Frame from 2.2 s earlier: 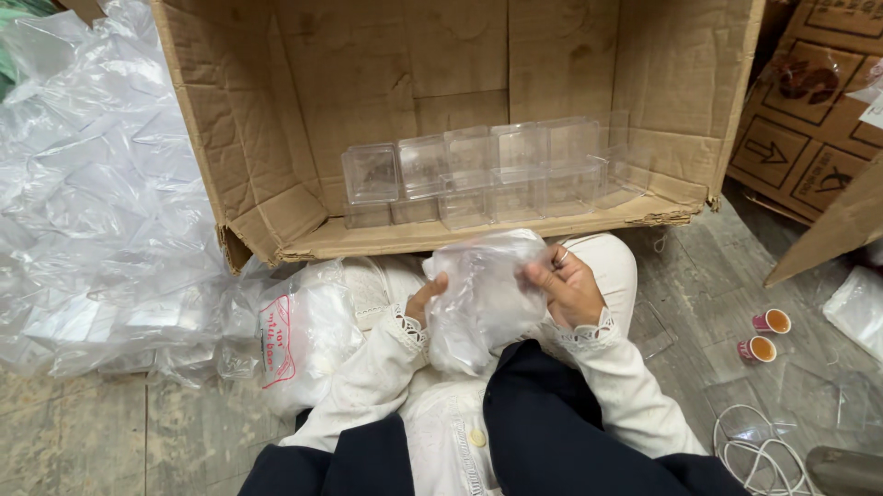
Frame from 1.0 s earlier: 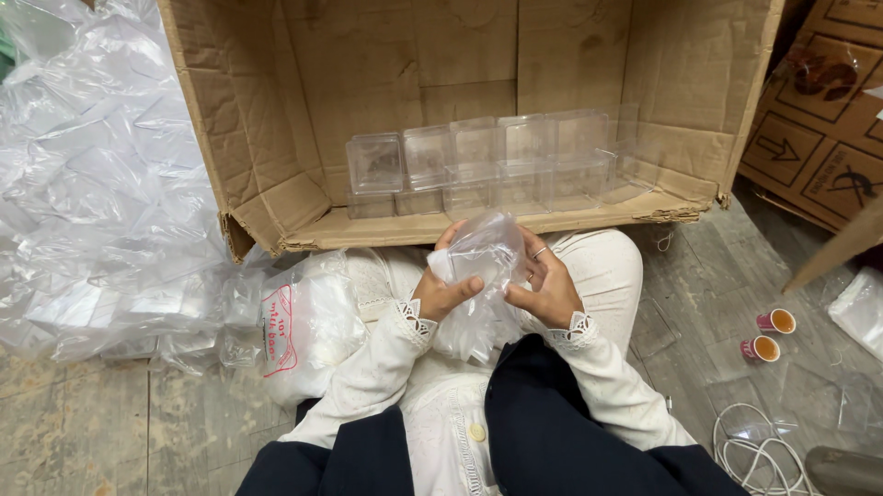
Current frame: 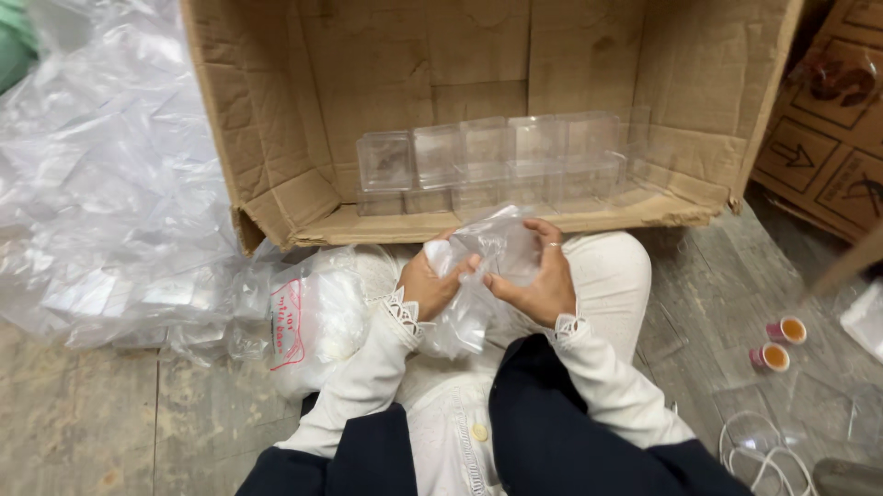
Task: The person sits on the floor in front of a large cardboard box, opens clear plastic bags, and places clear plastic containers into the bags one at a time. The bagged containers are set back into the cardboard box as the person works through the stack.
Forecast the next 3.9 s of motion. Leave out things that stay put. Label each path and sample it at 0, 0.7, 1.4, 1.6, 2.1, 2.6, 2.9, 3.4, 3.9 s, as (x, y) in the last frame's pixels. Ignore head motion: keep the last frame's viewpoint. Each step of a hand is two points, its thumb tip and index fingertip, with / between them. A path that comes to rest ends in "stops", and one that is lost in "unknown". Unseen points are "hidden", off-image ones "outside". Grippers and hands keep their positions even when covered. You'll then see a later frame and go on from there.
bunch of clear plastic bags: (453, 317) (302, 302) (360, 204) (393, 241) (434, 270) (445, 319) (426, 287) (445, 266) (557, 339)
clear plastic container: (497, 252) (278, 171) hidden hidden hidden hidden hidden hidden hidden
clear plastic bag: (490, 258) (274, 172) hidden hidden hidden hidden hidden hidden hidden
clear plastic bag: hidden hidden hidden hidden hidden (477, 306) (462, 233) (483, 204) (622, 318)
clear plastic container: hidden hidden hidden hidden hidden hidden hidden (486, 187) (631, 314)
left hand: (480, 268)/(460, 235) (229, 196)/(246, 193) (323, 156)/(330, 141) (385, 185)/(376, 160) (444, 237)/(439, 238) (445, 273)/(444, 280) (439, 184)/(438, 191) (465, 159)/(463, 180) (594, 274)/(592, 280)
right hand: (490, 284)/(523, 225) (423, 234)/(409, 195) (405, 239)/(407, 176) (415, 204)/(421, 176) (474, 235)/(469, 238) (506, 249)/(506, 260) (505, 196)/(504, 187) (521, 152)/(520, 165) (651, 290)/(644, 298)

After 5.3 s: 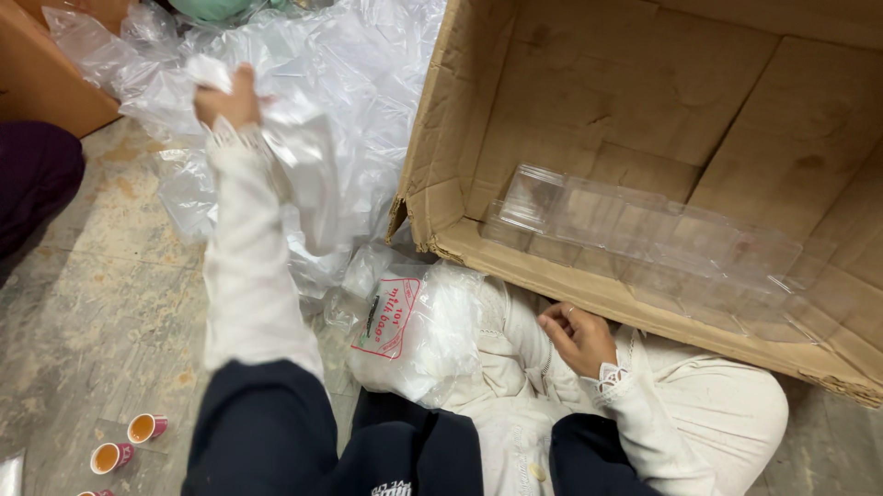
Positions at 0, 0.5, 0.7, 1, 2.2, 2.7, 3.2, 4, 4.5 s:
bunch of clear plastic bags: (297, 158) (523, 312) (539, 322) (566, 367) (610, 331) (632, 379) (633, 427) (595, 421) (375, 206)
clear plastic bag: hidden hidden hidden hidden (648, 246) (727, 321) (737, 393) (748, 417) (343, 48)
clear plastic container: hidden hidden hidden hidden (658, 270) (743, 352) (732, 421) (744, 419) (347, 56)
left hand: (244, 59)/(245, 69) (539, 272)/(525, 259) (568, 289)/(546, 285) (585, 305)/(571, 305) (636, 286)/(629, 283) (702, 295)/(703, 295) (706, 380)/(703, 385) (701, 386)/(710, 401) (300, 50)/(316, 60)
right hand: (543, 317)/(545, 313) (583, 278)/(581, 271) (607, 294)/(604, 290) (621, 310)/(615, 311) (689, 274)/(695, 269) (821, 366)/(798, 361) (771, 455)/(762, 440) (752, 385)/(739, 389) (620, 310)/(619, 312)

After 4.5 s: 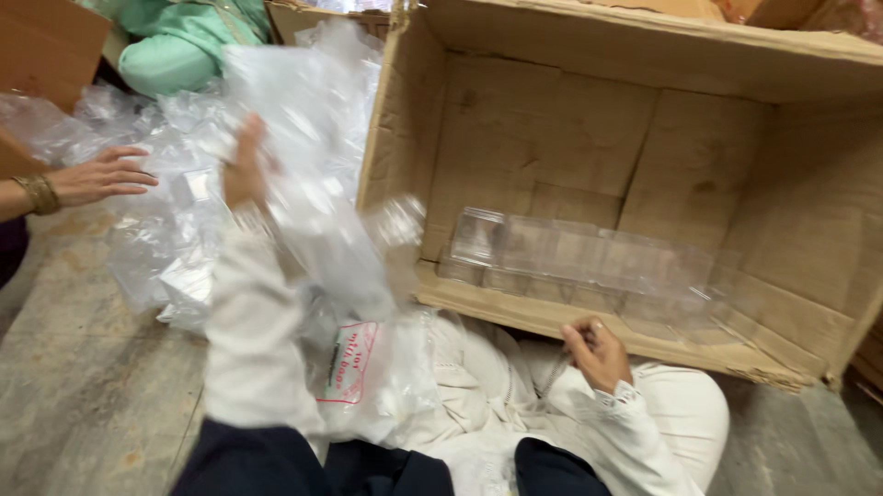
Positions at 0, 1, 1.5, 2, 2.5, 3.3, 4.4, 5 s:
bunch of clear plastic bags: (331, 255) (521, 370) (541, 391) (578, 367) (605, 376) (511, 416) (447, 258) (508, 361)
clear plastic bag: hidden hidden hidden (641, 326) (681, 310) (582, 329) hidden hidden
clear plastic container: hidden hidden hidden hidden (684, 333) (570, 324) hidden hidden
left hand: (252, 121)/(269, 128) (541, 296)/(531, 293) (566, 326)/(556, 336) (618, 285)/(614, 292) (651, 292)/(647, 310) (529, 366)/(539, 370) (421, 204)/(429, 184) (523, 306)/(508, 313)
right hand: (569, 331)/(569, 333) (572, 309)/(568, 293) (609, 329)/(600, 339) (692, 306)/(695, 299) (739, 324)/(725, 336) (651, 313)/(675, 300) (533, 280)/(549, 237) (546, 321)/(551, 297)

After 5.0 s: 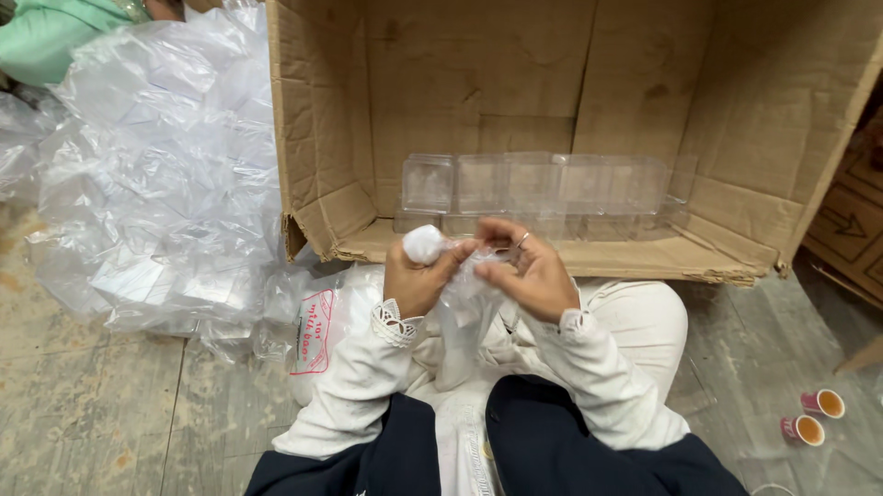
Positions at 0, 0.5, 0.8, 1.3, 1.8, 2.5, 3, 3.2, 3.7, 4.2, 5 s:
bunch of clear plastic bags: (459, 303) (475, 318) (486, 334) (500, 336) (457, 304) (486, 313) (387, 327) (278, 200) (290, 167) (410, 358) (411, 336)
clear plastic bag: hidden hidden hidden hidden (528, 273) (509, 219) (423, 191) (207, 64) hidden hidden hidden
clear plastic container: hidden (533, 225) (533, 225) (533, 225) (533, 225) (511, 235) (417, 195) (211, 69) hidden hidden hidden
clear plastic container: (429, 183) (429, 183) (429, 183) (429, 183) (429, 183) (429, 183) (429, 183) (429, 183) (429, 183) (426, 184) (502, 210)
left hand: (466, 245)/(455, 255) (479, 264)/(471, 280) (487, 283)/(489, 291) (499, 283)/(496, 303) (470, 227)/(469, 231) (480, 213)/(485, 228) (355, 220)/(400, 229) (163, 36)/(204, 71) (263, 92)/(272, 99) (414, 302)/(418, 301) (400, 278)/(397, 305)
right hand: (492, 256)/(495, 231) (515, 264)/(512, 269) (528, 268)/(522, 279) (538, 271)/(524, 285) (585, 257)/(581, 237) (565, 212)/(550, 214) (468, 242)/(468, 253) (474, 255)/(478, 265) (492, 250)/(500, 257) (424, 194)/(433, 150) (491, 235)/(489, 197)

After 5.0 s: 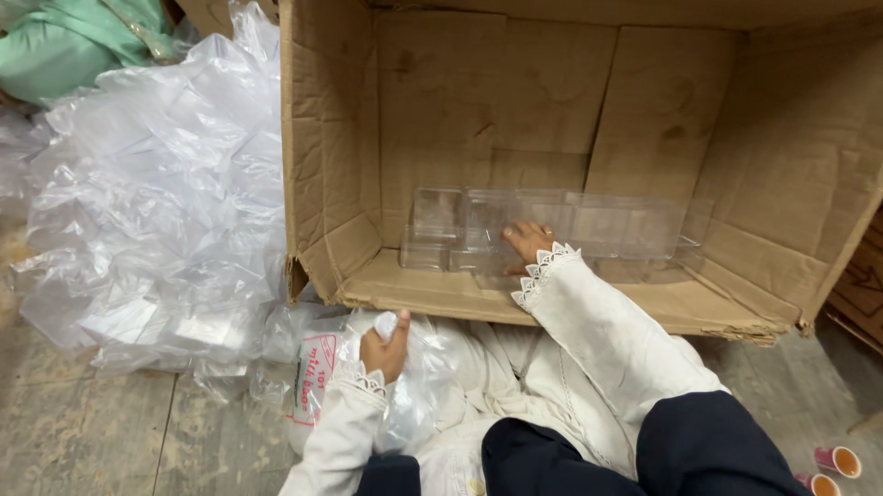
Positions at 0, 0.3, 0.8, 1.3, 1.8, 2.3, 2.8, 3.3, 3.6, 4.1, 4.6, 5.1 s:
bunch of clear plastic bags: (414, 379) (424, 379) (417, 380) (400, 285) (405, 283) (455, 357) (462, 359) (490, 397) (492, 395) (435, 420) (470, 374) (419, 432)
clear plastic bag: hidden hidden hidden hidden hidden hidden hidden hidden hidden (500, 393) (491, 323) (467, 387)
clear plastic container: hidden hidden hidden hidden (418, 238) (505, 289) (519, 280) (519, 280) (519, 280) (519, 280) (491, 306) (463, 377)
left hand: (404, 317)/(400, 344) (413, 319)/(407, 341) (412, 320)/(406, 335) (400, 241)/(384, 246) (395, 257)/(372, 257) (487, 299)/(457, 265) (479, 290)/(469, 282) (490, 341)/(476, 341) (494, 334)/(485, 336) (423, 353)/(438, 354) (440, 281)/(440, 288) (430, 373)/(441, 365)
right hand: (499, 272)/(498, 233) (425, 219)/(434, 180) (450, 222)/(466, 164) (528, 300)/(544, 245) (517, 300)/(526, 254) (550, 294)/(560, 256) (532, 298)/(551, 266) (527, 338)/(520, 331) (533, 334)/(528, 333) (550, 349)/(547, 336) (534, 289)/(527, 299) (472, 306)/(470, 319)

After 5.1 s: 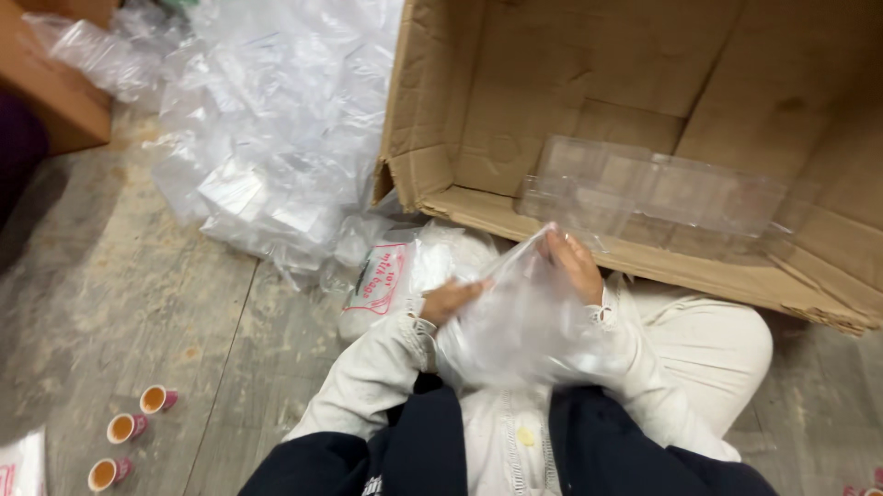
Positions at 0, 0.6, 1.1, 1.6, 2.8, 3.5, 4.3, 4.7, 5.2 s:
bunch of clear plastic bags: (462, 351) (319, 355) (437, 283) (526, 293) (527, 299) (358, 380) (208, 288) (450, 296) (514, 306)
clear plastic bag: (521, 310) (293, 300) stops
clear plastic container: (517, 303) (293, 300) (290, 293) stops
clear plastic bag: hidden hidden hidden hidden (572, 244) (403, 332) hidden hidden hidden
clear plastic container: hidden (584, 219) (584, 219) (584, 219) (585, 220) (406, 325) hidden hidden hidden
clear plastic container: (752, 204) (752, 204) (752, 204) (752, 204) (752, 204) (752, 204) (756, 208) (731, 207) (602, 205)
left hand: (483, 299)/(492, 299) (292, 335)/(282, 343) (415, 247)/(420, 235) (538, 268)/(525, 269) (554, 193)/(546, 205) (369, 332)/(378, 347) (248, 268)/(239, 289) (458, 253)/(453, 278) (527, 262)/(529, 288)
right hand: (538, 239)/(532, 253) (486, 276)/(495, 286) (476, 275)/(477, 253) (566, 270)/(564, 272) (626, 210)/(616, 219) (477, 277)/(481, 284) (714, 214)/(757, 177) (718, 232)/(748, 186) (601, 222)/(622, 186)

